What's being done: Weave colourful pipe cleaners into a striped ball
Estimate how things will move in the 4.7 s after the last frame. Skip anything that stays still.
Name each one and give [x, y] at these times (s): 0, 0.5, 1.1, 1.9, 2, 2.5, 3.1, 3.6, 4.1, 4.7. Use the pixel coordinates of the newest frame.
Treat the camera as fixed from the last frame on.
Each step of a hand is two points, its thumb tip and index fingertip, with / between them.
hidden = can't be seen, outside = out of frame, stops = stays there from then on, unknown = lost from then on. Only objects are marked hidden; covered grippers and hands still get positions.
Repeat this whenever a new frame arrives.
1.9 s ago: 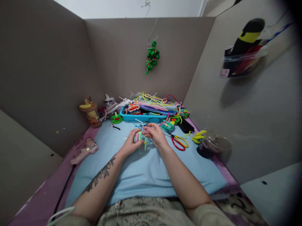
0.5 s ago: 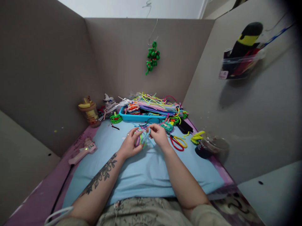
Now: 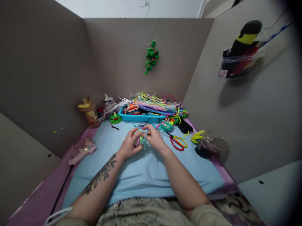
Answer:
striped pipe cleaner ball: [141, 139] [137, 136] [135, 138] [133, 136] [132, 135] [135, 135] [137, 138] stops
left hand: [141, 146]/[143, 133] [140, 142]/[138, 130] [138, 139]/[136, 129] [137, 137]/[134, 128] [135, 136]/[132, 127] [137, 138]/[134, 128] [142, 146]/[139, 130] stops
right hand: [143, 135]/[142, 131] [140, 141]/[138, 126] [143, 138]/[135, 138] [141, 138]/[134, 139] [139, 141]/[133, 142] [142, 134]/[139, 133] [139, 136]/[138, 133] [140, 135]/[139, 132] stops

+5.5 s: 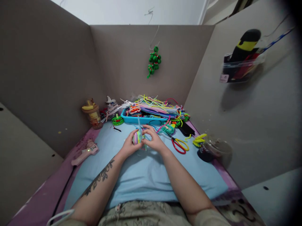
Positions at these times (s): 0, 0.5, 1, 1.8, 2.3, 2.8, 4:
left hand: [143, 143]/[139, 130] [145, 146]/[142, 132] [145, 146]/[142, 132] [145, 147]/[142, 132] [145, 147]/[142, 131] [145, 147]/[139, 132] [136, 136]/[137, 131]
right hand: [143, 140]/[141, 136] [144, 135]/[145, 133] [141, 138]/[143, 137] [143, 134]/[142, 139] [144, 134]/[141, 137] [143, 134]/[143, 136] [140, 142]/[141, 141]

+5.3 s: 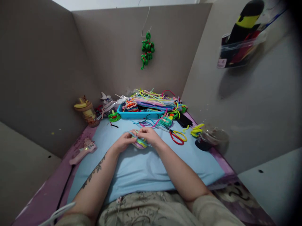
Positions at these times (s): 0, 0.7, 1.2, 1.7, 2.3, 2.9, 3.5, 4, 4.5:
striped pipe cleaner ball: [140, 141] [136, 132] [137, 135] [135, 133] [135, 133] [137, 137] stops
left hand: [137, 139]/[136, 136] [136, 133]/[135, 125] [131, 128]/[136, 126] [132, 129]/[132, 125] [141, 138]/[136, 127] [141, 141]/[141, 129] [143, 143]/[139, 126] stops
right hand: [138, 134]/[140, 136] [137, 132]/[137, 132] [134, 135]/[136, 135] [138, 130]/[137, 130] [139, 131]/[141, 132] [139, 135]/[140, 132] [141, 129]/[144, 130] [139, 131]/[143, 131] [140, 135]/[141, 130]

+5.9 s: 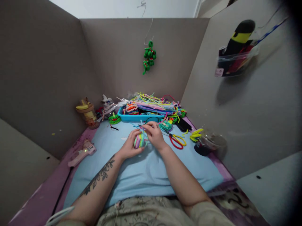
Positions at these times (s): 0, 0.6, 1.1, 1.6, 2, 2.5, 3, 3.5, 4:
striped pipe cleaner ball: [139, 141] [137, 138] [138, 139] [136, 137] [135, 134] [134, 134] [135, 136] stops
left hand: [143, 148]/[142, 133] [140, 145]/[138, 130] [139, 146]/[139, 130] [139, 143]/[136, 129] [139, 141]/[134, 128] [139, 139]/[133, 128] [141, 142]/[136, 129] stops
right hand: [147, 130]/[141, 127] [145, 133]/[140, 133] [143, 137]/[140, 132] [139, 141]/[136, 130] [139, 138]/[137, 139] [141, 138]/[143, 138] [139, 135]/[139, 133] [139, 134]/[139, 132] [139, 136]/[139, 135]

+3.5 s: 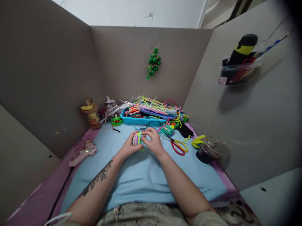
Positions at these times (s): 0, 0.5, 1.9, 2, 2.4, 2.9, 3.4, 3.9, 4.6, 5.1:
left hand: [143, 145]/[139, 132] [143, 146]/[140, 132] [144, 146]/[140, 131] [144, 147]/[140, 131] [145, 148]/[140, 132] [145, 147]/[141, 131] [145, 145]/[141, 132] [141, 143]/[135, 130] [142, 144]/[139, 130] [139, 136]/[141, 129]

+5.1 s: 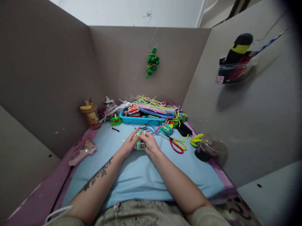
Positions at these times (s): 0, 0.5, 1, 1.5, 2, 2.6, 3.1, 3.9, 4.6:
striped pipe cleaner ball: [140, 141] [140, 135] [136, 134] [138, 132] [135, 133] [134, 134] [135, 135] [133, 137] [133, 137]
left hand: [138, 135]/[139, 128] [136, 135]/[137, 130] [130, 135]/[127, 129] [131, 134]/[129, 127] [130, 134]/[128, 126] [130, 132]/[128, 127] [129, 132]/[127, 129] [132, 132]/[130, 129] [133, 132]/[131, 130]
right hand: [139, 135]/[142, 138] [145, 129]/[145, 129] [142, 132]/[144, 131] [146, 130]/[145, 127] [141, 132]/[141, 128] [138, 135]/[137, 130] [140, 132]/[140, 128] [138, 134]/[136, 130] [137, 135]/[135, 131]

